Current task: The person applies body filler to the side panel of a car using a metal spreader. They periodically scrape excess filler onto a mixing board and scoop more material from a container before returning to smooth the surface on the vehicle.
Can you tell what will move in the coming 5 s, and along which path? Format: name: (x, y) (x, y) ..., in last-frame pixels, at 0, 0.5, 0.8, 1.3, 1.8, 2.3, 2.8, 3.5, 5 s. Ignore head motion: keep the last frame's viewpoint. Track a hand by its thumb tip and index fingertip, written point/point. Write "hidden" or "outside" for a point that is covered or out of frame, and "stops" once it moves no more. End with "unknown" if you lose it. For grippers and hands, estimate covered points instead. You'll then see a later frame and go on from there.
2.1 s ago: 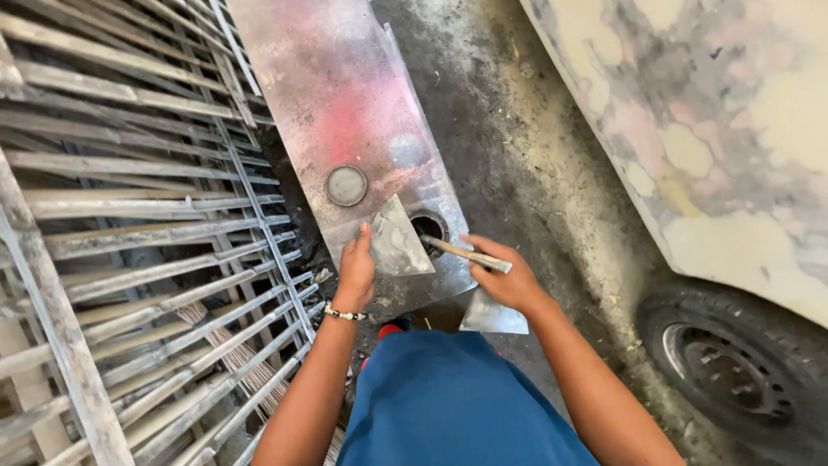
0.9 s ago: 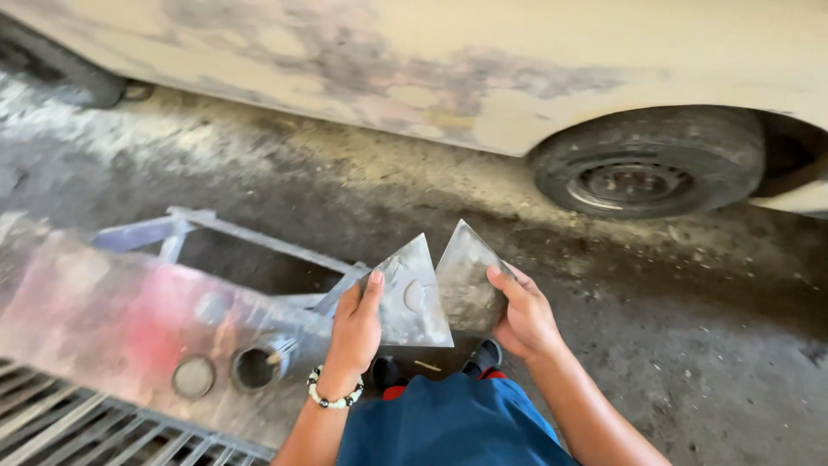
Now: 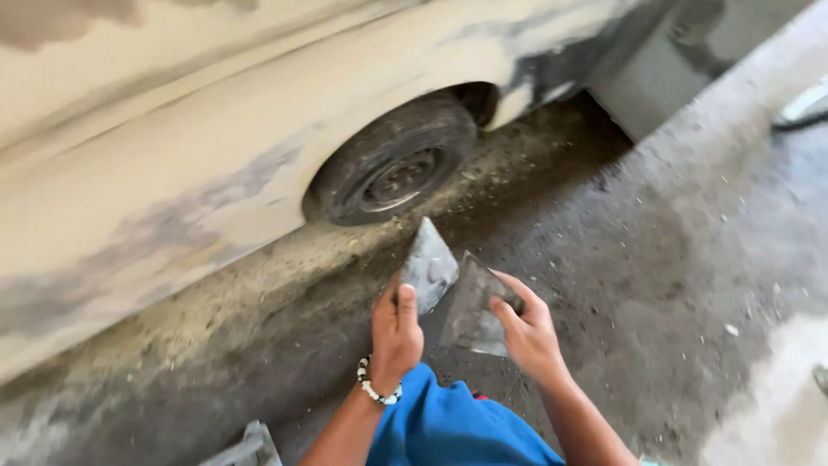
metal mixing plate with filler: (428, 265) (446, 223) (455, 201) (470, 166) (599, 141) (674, 114) (678, 46) (663, 10) (624, 31)
metal spreader with dark grip: (477, 308) (480, 260) (491, 206) (539, 156) (673, 140) (719, 132) (761, 90) outside outside
left hand: (403, 281)/(417, 273) (450, 254)/(454, 222) (445, 227)/(446, 200) (445, 155)/(445, 187) (576, 121)/(584, 135) (654, 85)/(654, 102) (656, 29)/(661, 39) (666, 24)/(659, 25) (609, 36)/(595, 36)
right hand: (494, 300)/(489, 279) (491, 250)/(488, 228) (512, 192)/(513, 173) (549, 170)/(552, 146) (653, 158)/(660, 128) (708, 160)/(723, 120) (763, 93)/(769, 77) outside outside

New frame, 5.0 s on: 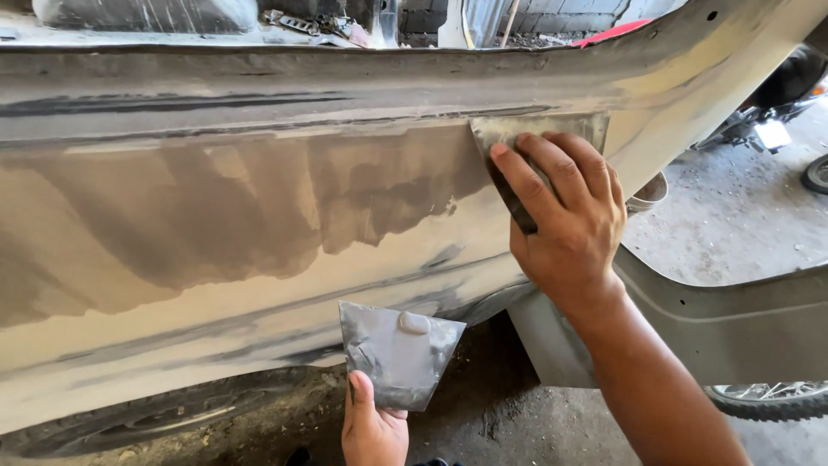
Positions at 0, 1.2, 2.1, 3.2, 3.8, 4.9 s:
metal mixing plate with filler: (396, 355) (365, 373) (391, 337) (401, 335) (383, 349) (402, 324)
metal spreader with dark grip: (537, 158) (501, 195) (418, 359) (560, 153) (504, 250) (473, 290)
left hand: (350, 376)/(365, 344) (310, 393)/(334, 357) (365, 369)/(385, 335) (363, 355)/(378, 329) (346, 367)/(359, 337) (370, 345)/(382, 315)
right hand: (521, 185)/(498, 148) (484, 219)/(462, 190) (431, 379)/(410, 342) (544, 177)/(530, 144) (502, 265)/(485, 250) (502, 314)/(480, 283)

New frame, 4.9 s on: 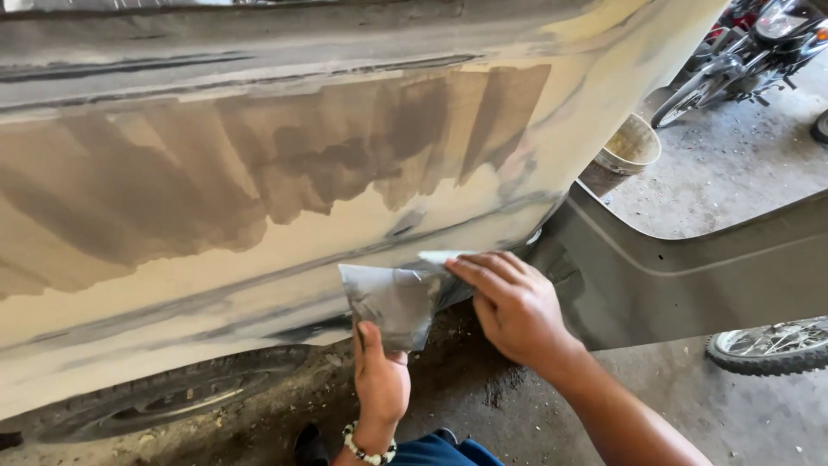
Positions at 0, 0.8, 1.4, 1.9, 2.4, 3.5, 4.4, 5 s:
metal mixing plate with filler: (391, 304) (404, 293) (400, 307) (382, 319) (388, 315) (391, 317) (381, 319) (372, 315)
metal spreader with dark grip: (450, 264) (444, 333) (590, 84) (542, 171) (604, 102) (587, 97) (546, 151) (525, 109)
left hand: (359, 326)/(371, 297) (379, 319)/(390, 291) (367, 326)/(377, 302) (350, 336)/(355, 308) (354, 333)/(360, 306) (356, 334)/(363, 308) (345, 336)/(352, 309) (333, 331)/(342, 306)
right hand: (480, 286)/(456, 256) (461, 359)/(437, 331) (595, 117)/(571, 83) (525, 190)/(514, 171) (595, 137)/(577, 111) (580, 134)/(564, 103) (532, 178)/(517, 154) (505, 138)/(492, 106)

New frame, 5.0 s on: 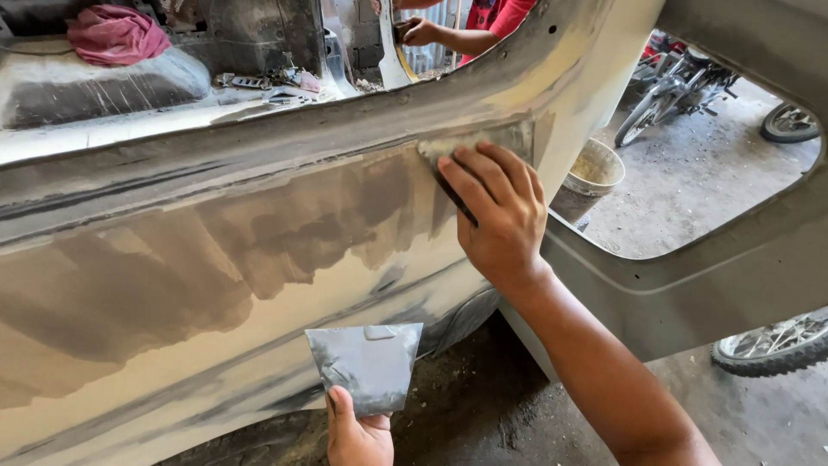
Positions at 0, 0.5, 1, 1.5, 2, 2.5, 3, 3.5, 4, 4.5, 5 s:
metal mixing plate with filler: (365, 365) (367, 364) (361, 364) (363, 362) (343, 369) (340, 376) (326, 388) (347, 384) (374, 368) (412, 350) (419, 340)
metal spreader with dark grip: (475, 160) (456, 158) (436, 185) (422, 186) (379, 188) (373, 182) (458, 202) (457, 243) (460, 273) (463, 340) (465, 352)
left hand: (326, 390)/(334, 360) (327, 383)/(338, 354) (323, 384)/(334, 353) (323, 384)/(336, 354) (304, 396)/(320, 365) (296, 400)/(313, 367) (281, 412)/(300, 376) (306, 407)/(320, 371) (334, 387)/(350, 353) (382, 372)/(391, 339) (399, 368)/(416, 337)
right hand: (461, 187)/(444, 162) (446, 187)/(423, 158) (432, 211)/(408, 183) (421, 212)/(392, 184) (380, 215)/(349, 188) (371, 214)/(337, 183) (448, 231)/(426, 215) (459, 258)/(435, 245) (469, 291)/(445, 269) (471, 364)/(446, 334) (471, 383)/(452, 346)

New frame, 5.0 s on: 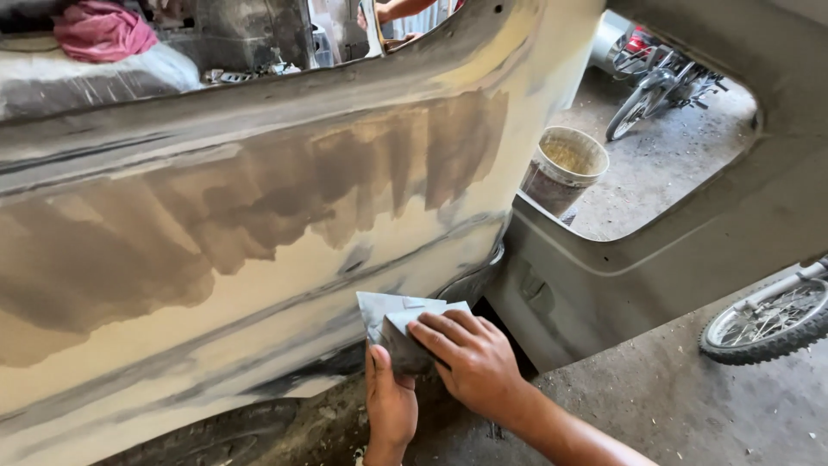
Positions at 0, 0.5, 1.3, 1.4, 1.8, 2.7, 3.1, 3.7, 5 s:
metal mixing plate with filler: (392, 324) (415, 321) (401, 312) (403, 312) (402, 312) (411, 294) (437, 296) (448, 303) (434, 293)
metal spreader with dark grip: (427, 329) (523, 186) (495, 182) (495, 187) (507, 110) (505, 234) (485, 270) (500, 278) hidden
left hand: (370, 349)/(390, 321) (385, 341)/(392, 316) (374, 331)/(375, 309) (374, 329)/(374, 307) (371, 329)/(372, 311) (385, 310)/(388, 288) (416, 315)/(417, 289) (429, 325)/(425, 296) (396, 303)/(402, 282)
right hand: (434, 359)/(413, 322) (539, 212)/(513, 190) (493, 200)/(474, 181) (497, 199)/(477, 180) (499, 135)/(481, 115) (510, 247)/(498, 223) (505, 290)/(487, 263) (520, 295)/(498, 269) unknown

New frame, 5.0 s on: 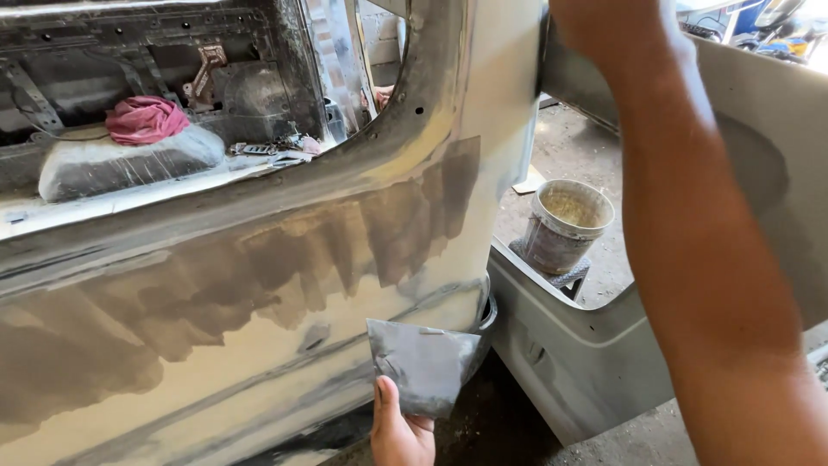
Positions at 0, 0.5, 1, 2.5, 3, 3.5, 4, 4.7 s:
metal mixing plate with filler: (419, 365) (428, 321) (434, 321) (410, 335) (411, 337) (406, 338) (405, 338) (390, 338)
metal spreader with dark grip: hidden hidden hidden hidden (479, 141) (484, 116) (478, 143) (476, 144)
left hand: (377, 377)/(389, 351) (385, 331)/(408, 308) (386, 328)/(414, 307) (367, 341)/(391, 321) (368, 341)/(393, 321) (363, 341)/(391, 319) (360, 341)/(387, 319) (349, 341)/(376, 318)

